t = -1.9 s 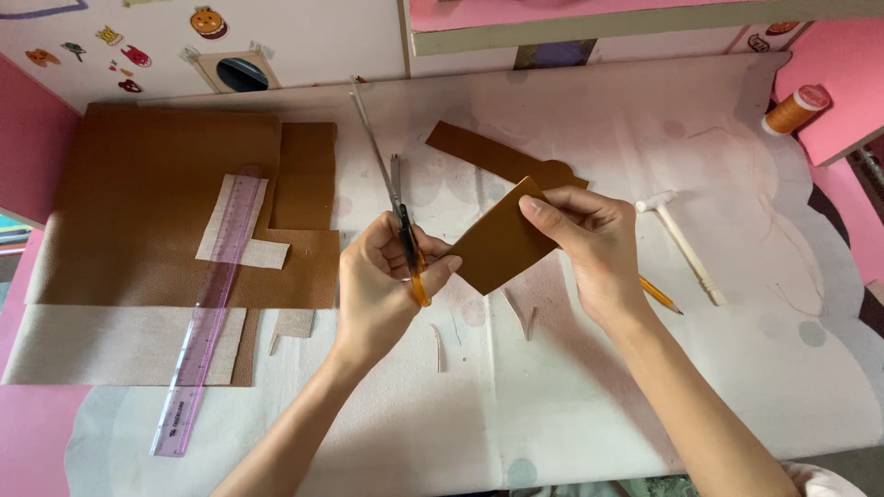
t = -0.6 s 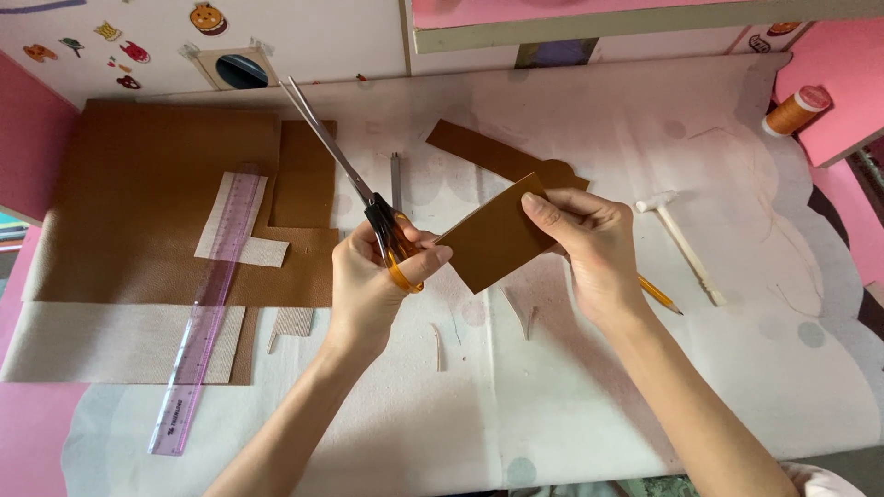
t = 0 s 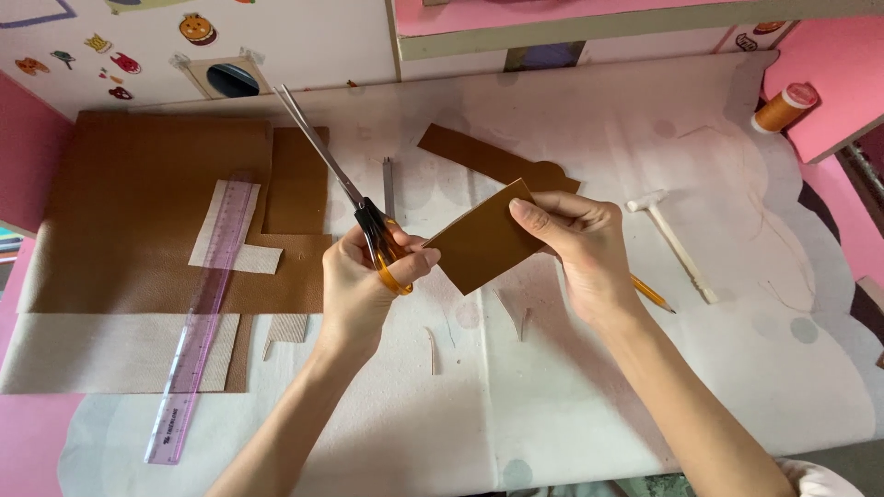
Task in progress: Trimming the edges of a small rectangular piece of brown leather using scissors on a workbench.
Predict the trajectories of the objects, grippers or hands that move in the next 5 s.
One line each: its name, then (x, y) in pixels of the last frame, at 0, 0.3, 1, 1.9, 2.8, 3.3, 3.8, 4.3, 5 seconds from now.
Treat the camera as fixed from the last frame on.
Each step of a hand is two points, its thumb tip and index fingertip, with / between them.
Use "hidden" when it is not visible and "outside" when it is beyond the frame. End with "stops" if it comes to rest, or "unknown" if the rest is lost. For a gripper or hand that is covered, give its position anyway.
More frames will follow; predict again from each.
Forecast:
orange-handled scissors: (363, 210) (364, 210) (381, 217) (468, 258) (470, 254) (470, 254) (471, 252) stops
small brown leather rectangle: (485, 237) (489, 238) (502, 221) (576, 180) (566, 191) (566, 191) (569, 188) (574, 185) (557, 198)
left hand: (439, 257)/(405, 244) (438, 257)/(407, 245) (449, 255)/(424, 253) (447, 310)/(452, 304) (452, 307)/(456, 291) (454, 306)/(455, 288) (450, 301)/(453, 287) (446, 292)/(448, 296) (453, 300)/(452, 277)
right hand: (511, 203)/(508, 198) (514, 199)/(511, 195) (494, 210)/(494, 202) (573, 170)/(572, 161) (558, 180)/(556, 175) (557, 181)/(556, 175) (563, 179)/(560, 168) (564, 171)/(561, 158) (546, 189)/(543, 182)

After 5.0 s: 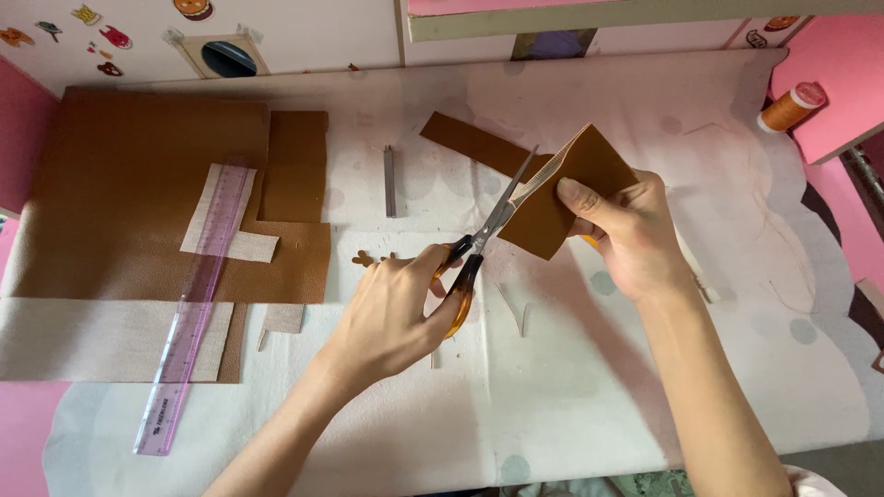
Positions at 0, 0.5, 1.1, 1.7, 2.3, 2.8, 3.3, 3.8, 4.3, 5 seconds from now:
orange-handled scissors: (479, 240) (476, 240) (473, 240) (473, 238) (473, 237) (475, 240) (473, 241) (475, 237) (473, 239) (391, 210)
small brown leather rectangle: (566, 192) (562, 194) (562, 194) (563, 191) (558, 194) (564, 192) (562, 191) (544, 205) (544, 204) (502, 229)
left hand: (456, 294)/(455, 270) (452, 297)/(453, 262) (449, 295)/(452, 262) (456, 295)/(444, 262) (451, 292)/(450, 260) (443, 285)/(447, 263) (445, 280)/(449, 271) (450, 285)/(453, 268) (439, 276)/(447, 271) (448, 256)/(421, 244)
right hand: (556, 182)/(553, 175) (555, 184)/(550, 177) (563, 192)/(559, 186) (558, 190)/(557, 182) (554, 191)/(551, 182) (565, 190)/(561, 178) (556, 187)/(554, 176) (535, 206)/(534, 195) (540, 207)/(538, 195) (484, 222)/(489, 223)

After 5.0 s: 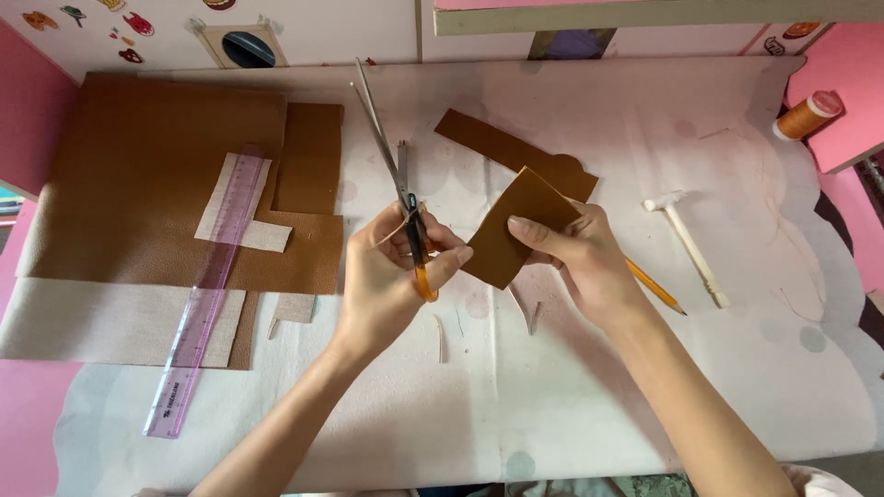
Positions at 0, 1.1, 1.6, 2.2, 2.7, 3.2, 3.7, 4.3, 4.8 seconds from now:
orange-handled scissors: (409, 204) (403, 200) (378, 194) (372, 193) (367, 192) (366, 189) (431, 212) stops
small brown leather rectangle: (518, 226) (497, 239) (488, 239) (485, 241) (485, 242) (483, 240) (494, 223) stops
left hand: (463, 252)/(437, 239) (463, 248)/(433, 238) (455, 235)/(421, 227) (455, 237)/(419, 225) (448, 236)/(411, 224) (447, 232)/(413, 225) (483, 275)/(454, 260) stops
right hand: (500, 219)/(505, 221) (527, 218)/(505, 188) (491, 248)/(489, 230) (484, 245)/(480, 227) (486, 244)/(480, 232) (484, 246)/(481, 231) (498, 224)/(498, 215) stops

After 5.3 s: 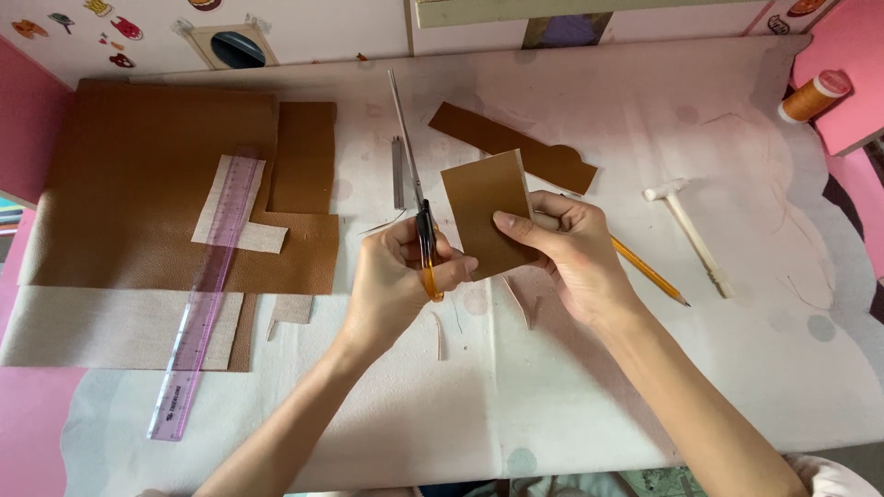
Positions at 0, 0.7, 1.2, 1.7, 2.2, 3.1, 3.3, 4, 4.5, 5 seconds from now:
orange-handled scissors: (423, 210) (428, 209) (373, 186) (372, 192) (382, 183) (423, 202) (404, 197) (389, 186) stops
small brown leather rectangle: (490, 215) (491, 216) (476, 247) (480, 250) (481, 226) (497, 270) (494, 252) (493, 237) stops
left hand: (480, 268)/(448, 257) (480, 265)/(455, 260) (447, 227)/(415, 224) (446, 233)/(414, 230) (436, 211)/(428, 227) (456, 271)/(434, 256) (450, 258)/(424, 245) (446, 243)/(416, 235) stops
right hand: (499, 218)/(501, 208) (503, 221)/(505, 218) (480, 245)/(482, 238) (472, 252)/(478, 248) (503, 212)/(495, 225) (487, 266)/(486, 256) (501, 245)/(504, 232) (506, 214)/(506, 199) (502, 215)/(505, 197) (511, 211)/(508, 199)

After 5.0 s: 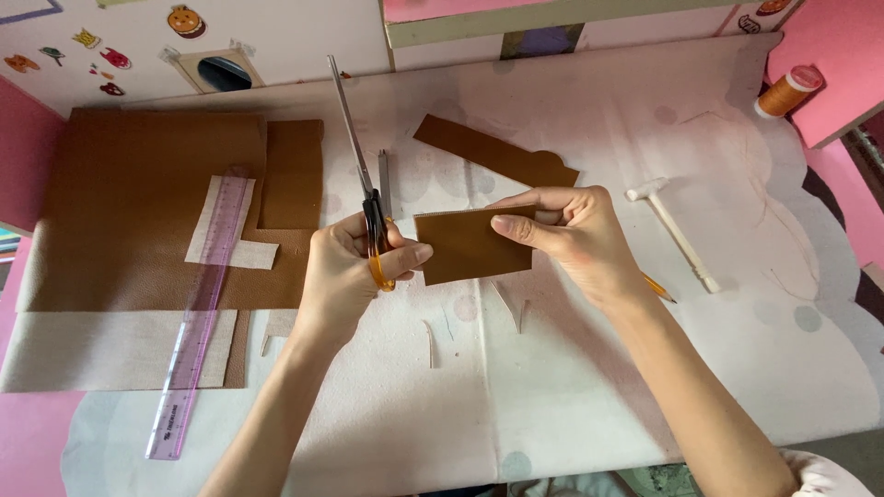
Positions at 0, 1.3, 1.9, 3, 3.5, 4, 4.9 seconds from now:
orange-handled scissors: (370, 200) (370, 200) (380, 199) (457, 235) (455, 234) (450, 232) (447, 231)
small brown leather rectangle: (475, 246) (478, 256) (510, 205) (529, 185) (528, 186) (521, 196) (520, 193)
left hand: (429, 252)/(400, 248) (432, 248)/(402, 244) (405, 225)/(418, 233) (450, 283)/(451, 289) (450, 277)/(448, 288) (447, 278)/(446, 290) (445, 288)/(445, 285)
right hand: (489, 220)/(487, 208) (488, 228)/(488, 215) (526, 181)/(528, 167) (563, 163)/(569, 156) (561, 164)/(569, 157) (556, 174)/(563, 166) (554, 172)/(562, 163)

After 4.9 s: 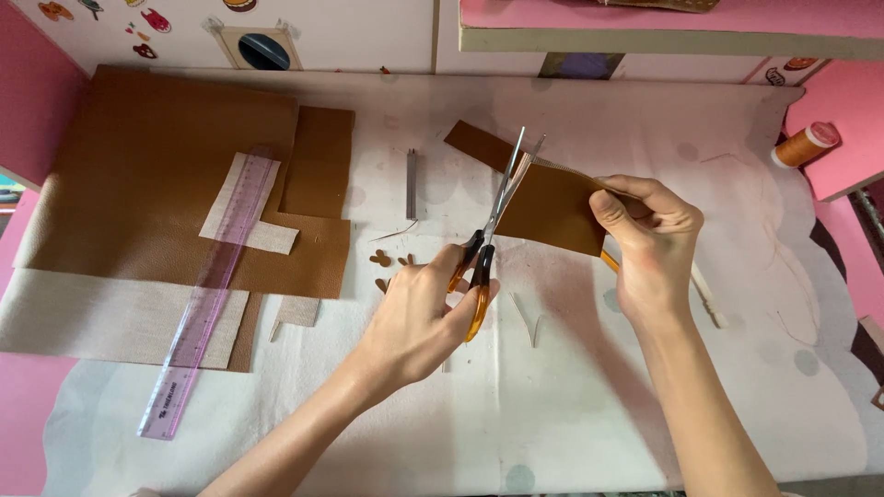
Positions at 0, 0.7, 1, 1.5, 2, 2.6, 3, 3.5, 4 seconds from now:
small brown leather rectangle: (555, 207) (556, 206) (558, 205) (561, 205) (559, 211) (560, 214) (564, 204) (565, 204) (571, 197)
left hand: (481, 292)/(475, 290) (474, 285)/(472, 294) (474, 281)/(470, 295) (469, 281)/(470, 293) (471, 283)/(472, 298) (489, 268)/(481, 267) (476, 299)/(479, 302) (478, 299)/(486, 304) (473, 295)/(480, 298)
right hand: (593, 191)/(600, 183) (597, 188)/(604, 179) (598, 187)/(605, 179) (596, 186)/(603, 176) (591, 190)/(598, 179) (587, 192)/(592, 182) (603, 186)/(608, 177) (608, 185)/(611, 177) (618, 181)/(619, 173)

